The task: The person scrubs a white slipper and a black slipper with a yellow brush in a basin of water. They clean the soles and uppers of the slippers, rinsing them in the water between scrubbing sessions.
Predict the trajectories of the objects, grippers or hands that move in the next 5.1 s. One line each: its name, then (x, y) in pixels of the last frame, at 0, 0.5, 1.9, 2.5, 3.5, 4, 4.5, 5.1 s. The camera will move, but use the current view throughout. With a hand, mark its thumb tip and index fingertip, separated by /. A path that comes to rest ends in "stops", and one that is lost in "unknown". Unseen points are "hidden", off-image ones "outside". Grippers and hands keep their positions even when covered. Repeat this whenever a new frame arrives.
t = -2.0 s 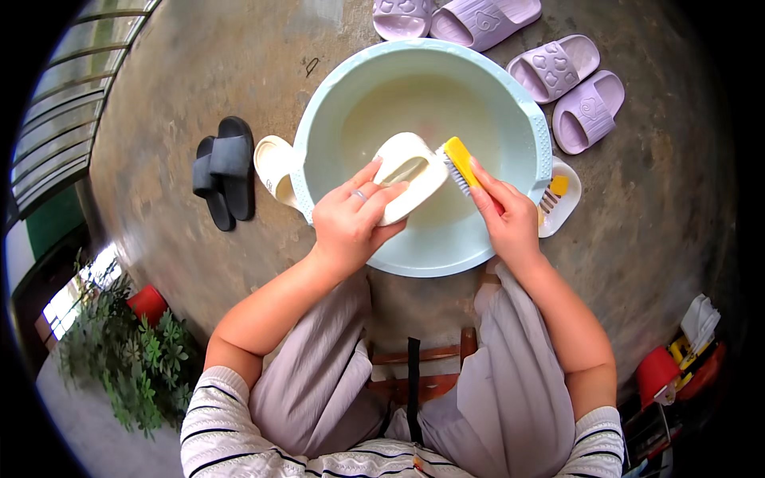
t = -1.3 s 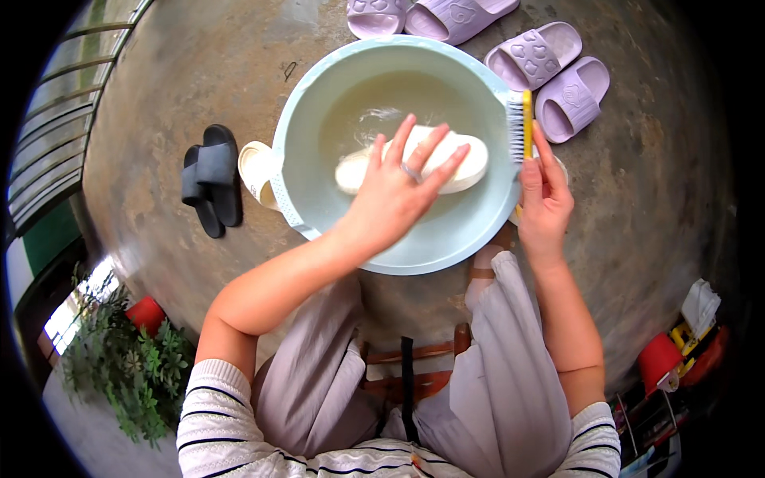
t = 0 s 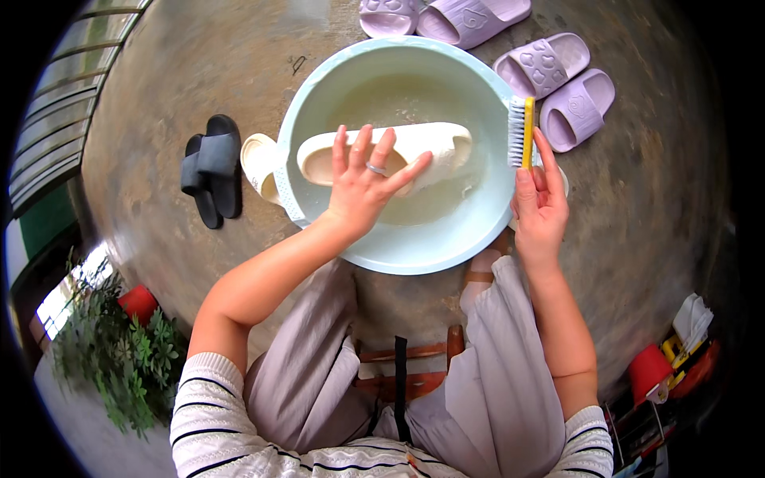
white slipper: (394, 152) (429, 162) (415, 154) (258, 48) (321, 30) stops
white slipper: (262, 167) (262, 167) (262, 167) (262, 167) (262, 167) (210, 122) (409, 130) (412, 137)
yellow scrub brush: (525, 143) (516, 143) (523, 123) (583, 156) (527, 161) (502, 169) (510, 155) (481, 145)
left hand: (383, 167)/(428, 154) (409, 168)/(430, 138) (393, 186)/(394, 130) (307, 126)/(271, 54) (288, 125)/(263, 82) (211, 161)/(221, 102) (411, 201)/(432, 139) (415, 168)/(400, 107)
right hand: (517, 173)/(533, 134) (510, 172)/(525, 134) (492, 151)/(498, 122) (611, 207)/(560, 115) (537, 188)/(512, 133) (500, 197)/(484, 159) (497, 175)/(491, 163) (481, 158)/(482, 140)

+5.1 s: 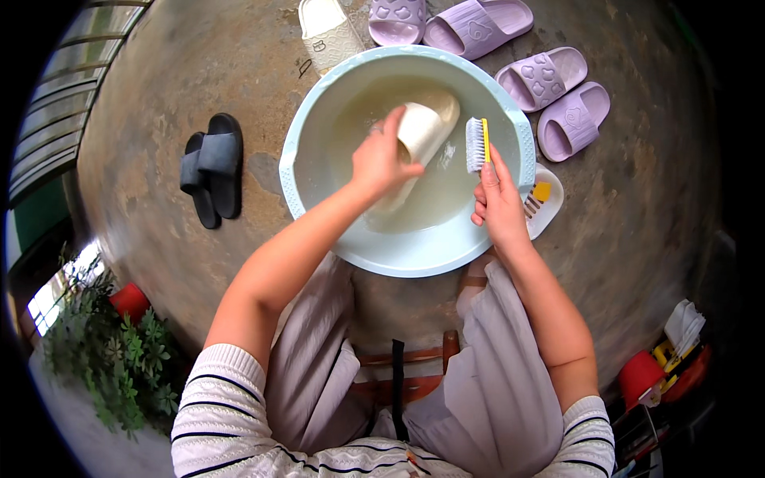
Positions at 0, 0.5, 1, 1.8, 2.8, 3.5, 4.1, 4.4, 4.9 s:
white slipper: (414, 143) (435, 156) (433, 181) (431, 179) (414, 197) (406, 194) (407, 208) (418, 209) (422, 204)
yellow scrub brush: (482, 153) (510, 126) (496, 139) (466, 113) (463, 126) (477, 183) (468, 172) (449, 171) (482, 158)
left hand: (416, 174)/(403, 114) (428, 215)/(402, 128) (439, 166)/(427, 135) (435, 159)/(422, 132) (420, 166)/(417, 152) (398, 145)/(405, 132) (415, 186)/(415, 169) (415, 181)/(419, 161) (417, 168)/(414, 156)
right hand: (482, 165)/(483, 148) (503, 153)/(520, 111) (496, 168)/(504, 126) (469, 144)/(482, 103) (474, 164)/(483, 115) (476, 213)/(487, 167) (484, 208)/(475, 164) (467, 204)/(460, 159) (488, 193)/(494, 144)

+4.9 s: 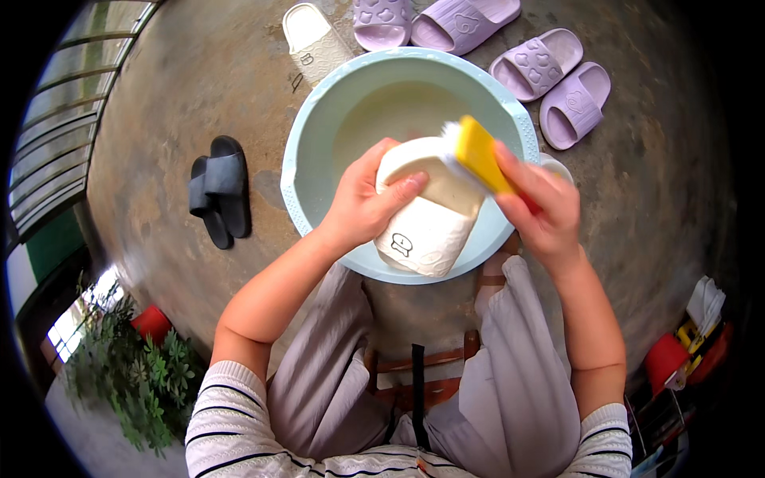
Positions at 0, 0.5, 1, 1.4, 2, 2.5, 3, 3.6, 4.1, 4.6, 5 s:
white slipper: (428, 209) (419, 183) (420, 196) (419, 174) (398, 198) (387, 194) (397, 163) (395, 181) (408, 183) (415, 178) (416, 179)
yellow scrub brush: (480, 158) (505, 139) (484, 166) (501, 143) (455, 141) (421, 164) (411, 148) (423, 194) (588, 184) (539, 204) (429, 183)
left hand: (416, 174)/(413, 162) (388, 142)/(398, 124) (398, 135)/(416, 146) (357, 108)/(398, 111) (313, 202)/(352, 186) (344, 214)/(370, 211) (363, 184)/(386, 177) (383, 214)/(362, 184) (387, 223)/(363, 181) (392, 219)/(367, 179) (387, 220)/(380, 194)
right hand: (490, 194)/(490, 142) (506, 173)/(514, 129) (506, 180)/(481, 154) (502, 186)/(507, 131) (451, 180)/(446, 148) (438, 203)/(417, 158) (427, 194)/(411, 158) (451, 212)/(436, 187) (584, 207)/(595, 182) (544, 224)/(549, 204) (453, 215)/(447, 183)

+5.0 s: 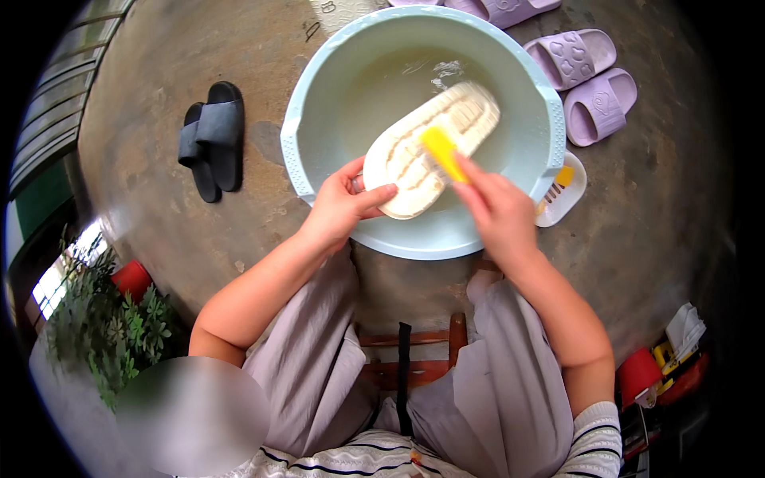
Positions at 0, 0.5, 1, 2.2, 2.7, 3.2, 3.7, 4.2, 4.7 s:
white slipper: (428, 148) (423, 148) (419, 141) (423, 132) (418, 124) (425, 130) (413, 123) (426, 137) (428, 134)
yellow scrub brush: (443, 154) (424, 113) (387, 139) (401, 150) (398, 173) (395, 130) (431, 176) (452, 158) (440, 147)
left hand: (393, 187)/(386, 159) (399, 179)/(389, 145) (392, 178)/(380, 148) (379, 178)/(376, 145) (375, 167)/(373, 136) (380, 164)/(386, 137) (358, 145)/(367, 133) (402, 159)/(392, 138) (392, 206)/(397, 118)
right hand: (464, 191)/(463, 156) (436, 144)/(433, 115) (418, 169)/(395, 133) (415, 167)/(400, 141) (407, 187)/(389, 161) (406, 166)/(392, 134) (429, 199)/(419, 170) (453, 188)/(442, 159) (447, 166)/(441, 139)

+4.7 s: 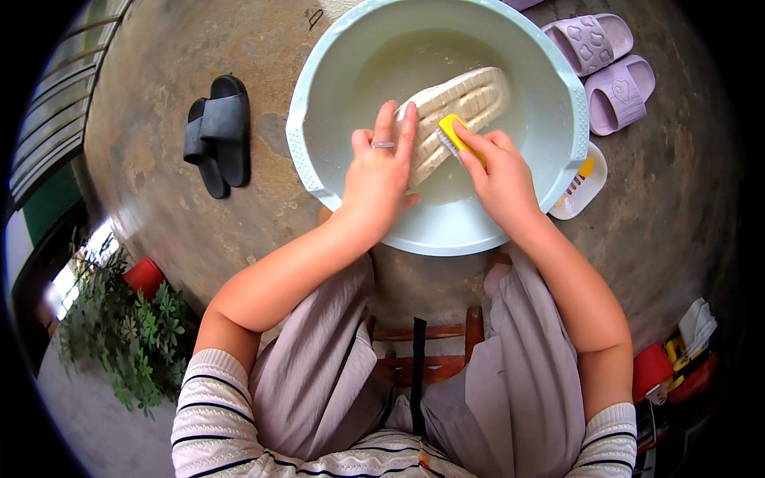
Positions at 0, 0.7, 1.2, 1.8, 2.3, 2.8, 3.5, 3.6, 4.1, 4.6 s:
white slipper: (442, 122) (434, 131) (432, 136) (430, 116) (421, 111) (426, 123) (420, 161) (423, 171) (414, 172) (422, 183)
yellow scrub brush: (455, 136) (450, 120) (466, 84) (424, 157) (496, 97) (511, 97) (435, 117) (445, 88) (445, 112) (457, 67)
left hand: (406, 198)/(409, 105) (410, 195)/(378, 102) (410, 205)/(357, 103) (402, 189)/(340, 92) (405, 191)/(334, 99) (398, 154)/(385, 107) (393, 115)/(416, 104) (387, 107)/(419, 109) (386, 106)/(415, 114) (398, 116)/(427, 125)
right hand: (464, 156)/(456, 128) (458, 152)/(442, 119) (461, 124)/(440, 87) (446, 172)/(422, 136) (467, 121)/(493, 66) (469, 120)/(508, 45) (463, 140)/(444, 89) (452, 135)/(431, 86) (456, 143)/(433, 102) (464, 104)/(454, 58)

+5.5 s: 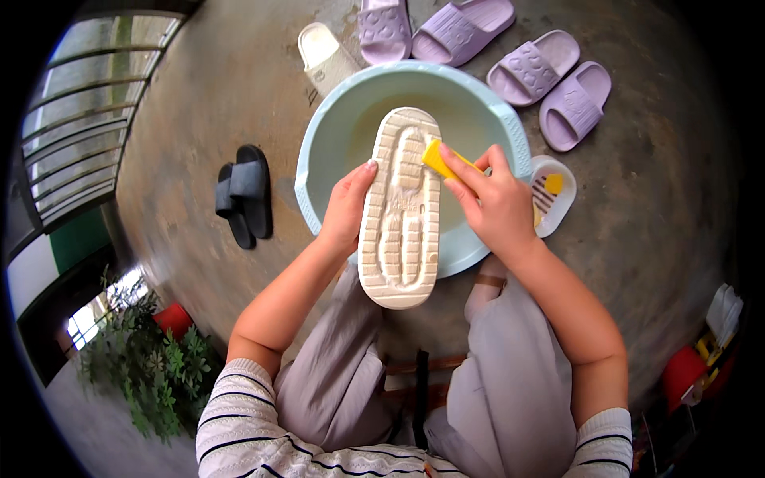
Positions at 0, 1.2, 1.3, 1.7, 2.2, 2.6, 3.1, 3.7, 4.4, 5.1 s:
white slipper: (400, 208) (364, 193) (372, 196) (371, 166) (361, 168) (360, 180) (394, 196) (391, 189) (392, 183) (384, 182)
yellow scrub brush: (447, 161) (363, 179) (367, 124) (387, 145) (453, 147) (457, 133) (434, 135) (417, 156) (412, 159) (412, 176)
left hand: (371, 163)/(394, 163) (345, 163)/(349, 144) (352, 167)/(354, 145) (363, 173)/(361, 142) (331, 180)/(302, 133) (352, 230)/(313, 138) (372, 240)/(365, 177) (380, 229)/(367, 185) (384, 224)/(366, 177) (374, 228)/(370, 202)
right hand: (448, 190)/(438, 153) (377, 196)/(359, 164) (382, 162)/(366, 124) (403, 180)/(381, 135) (449, 159)/(458, 119) (457, 145)/(462, 107) (436, 151)/(433, 119) (412, 186)/(403, 159) (414, 188)/(407, 158) (411, 204)/(401, 174)

